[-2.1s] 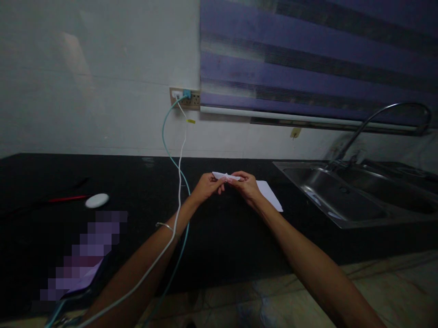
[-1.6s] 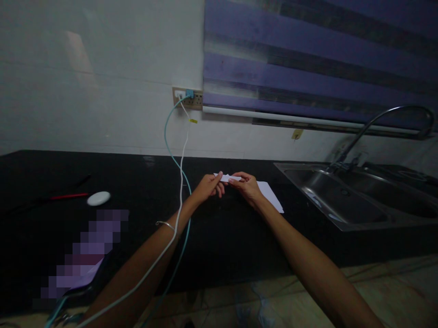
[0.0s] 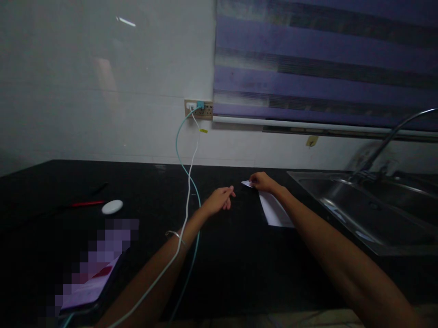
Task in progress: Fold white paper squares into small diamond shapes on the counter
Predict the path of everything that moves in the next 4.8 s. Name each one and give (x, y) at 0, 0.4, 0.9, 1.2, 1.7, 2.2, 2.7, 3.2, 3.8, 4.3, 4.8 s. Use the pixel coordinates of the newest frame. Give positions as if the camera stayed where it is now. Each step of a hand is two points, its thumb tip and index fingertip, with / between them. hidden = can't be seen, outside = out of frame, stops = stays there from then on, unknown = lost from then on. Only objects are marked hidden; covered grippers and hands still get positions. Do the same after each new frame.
stack of white paper sheets: (275, 210) (275, 210) (275, 210) (273, 215) (285, 214) (290, 220) (307, 239) (306, 239) (307, 241) (312, 233) (312, 233)
single white paper sheet: hidden hidden hidden hidden hidden hidden hidden hidden (312, 228) (311, 224) (229, 194)
left hand: (233, 187)/(235, 197) (234, 189)/(236, 198) (234, 191)/(235, 201) (235, 192)/(236, 202) (235, 193)/(235, 203) (235, 193)/(236, 203) (236, 194)/(236, 204) (236, 194)/(236, 205) (237, 193)/(236, 205) (236, 194)/(237, 204) (220, 175)/(235, 183)
right hand: (252, 185)/(249, 184) (254, 185)/(251, 184) (261, 182)/(264, 184) (261, 204)/(267, 202) (285, 220)/(286, 225) (294, 224)/(298, 228) (290, 219)/(303, 226) (287, 218)/(304, 230) (291, 217)/(305, 233) (299, 209)/(301, 213) (236, 180)/(234, 181)

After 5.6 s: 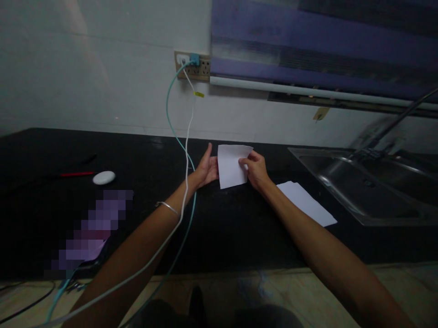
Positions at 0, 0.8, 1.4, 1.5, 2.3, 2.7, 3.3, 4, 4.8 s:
left hand: (221, 151)/(234, 161) (234, 170)/(237, 158) (235, 171)/(237, 168) (236, 171)/(237, 169) (236, 171)/(238, 169) (237, 170)/(237, 169) (236, 169)/(235, 169) stops
right hand: (241, 160)/(238, 153) (253, 147)/(249, 142) (237, 157)/(237, 159) (238, 157)/(238, 160) (237, 156)/(240, 161) (238, 155)/(239, 161) (237, 157)/(237, 164) (237, 159)/(238, 165) (237, 162)/(237, 167)

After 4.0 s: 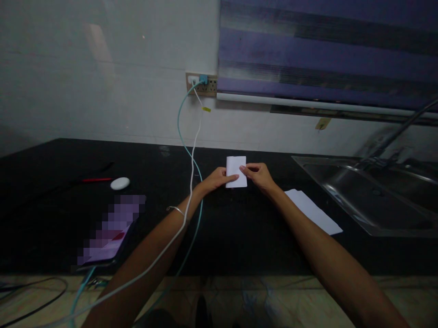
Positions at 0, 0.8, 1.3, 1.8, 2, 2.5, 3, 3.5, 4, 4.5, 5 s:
single white paper sheet: (236, 171) (235, 175) (239, 172) (242, 167) (240, 172) (238, 174) stops
left hand: (240, 177)/(238, 180) (239, 174)/(239, 178) (238, 172)/(227, 188) (239, 171)/(229, 187) (238, 171)/(232, 183) (238, 171)/(233, 181) (234, 168)/(234, 175) (233, 166)/(229, 178) (229, 161)/(229, 176) (233, 173)/(229, 180) (226, 161)/(236, 170)

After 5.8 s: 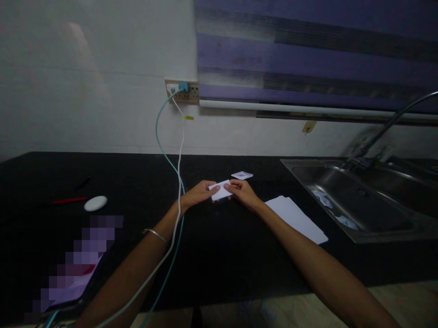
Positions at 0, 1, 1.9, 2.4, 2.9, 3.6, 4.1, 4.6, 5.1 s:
left hand: (222, 188)/(220, 195) (222, 193)/(221, 199) (222, 186)/(218, 198) (223, 186)/(214, 201) (222, 188)/(213, 202) (221, 185)/(217, 195) (222, 187)/(216, 199) (222, 186)/(217, 197) (221, 184)/(221, 191)
right hand: (226, 186)/(224, 188) (223, 190)/(223, 194) (228, 185)/(229, 194) (229, 184)/(230, 190) (231, 181)/(229, 185) (229, 185)/(229, 191) (229, 185)/(228, 191) (227, 185)/(225, 185) (222, 199)/(221, 188)

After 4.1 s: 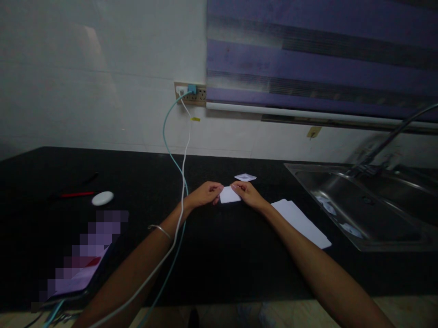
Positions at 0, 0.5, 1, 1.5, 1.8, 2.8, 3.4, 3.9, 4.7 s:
single white paper sheet: (230, 194) (229, 194) (228, 190) (224, 188) (228, 184) (231, 189) (231, 190) (231, 183) (231, 185)
left hand: (226, 188)/(219, 199) (226, 187)/(220, 198) (225, 185)/(224, 192) (225, 185)/(226, 188) (225, 186)/(229, 187) (230, 189)/(231, 197) (230, 188)/(230, 200) (227, 183)/(227, 193) (227, 183)/(226, 195)
right hand: (232, 187)/(231, 193) (231, 186)/(229, 187) (226, 200)/(225, 189) (230, 191)/(223, 188) (233, 187)/(228, 187) (236, 184)/(232, 184) (236, 183)/(233, 184) (235, 179)/(240, 174) (233, 185)/(231, 187)

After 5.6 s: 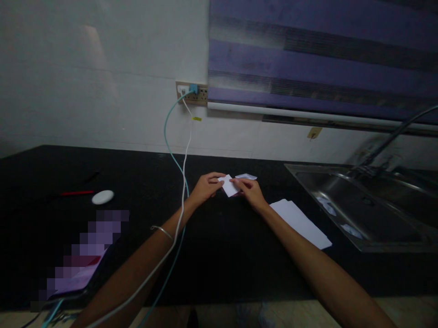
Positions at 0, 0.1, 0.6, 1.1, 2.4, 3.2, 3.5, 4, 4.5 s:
single white paper sheet: (229, 186) (229, 185) (233, 191) (229, 191) (227, 191) (228, 189) (227, 188) (228, 196) (232, 193)
left hand: (225, 182)/(225, 176) (226, 183)/(225, 175) (227, 185)/(227, 188) (225, 184)/(227, 187) (223, 183)/(225, 185) (226, 182)/(225, 184) (225, 182)/(225, 184) (226, 185)/(228, 188) (231, 187)/(229, 197)
right hand: (236, 182)/(232, 181) (234, 184)/(233, 178) (234, 183)/(234, 180) (232, 190)/(227, 188) (231, 194)/(223, 193) (229, 196)/(222, 190) (229, 193)/(224, 189) (227, 191)/(228, 194) (230, 187)/(231, 190)

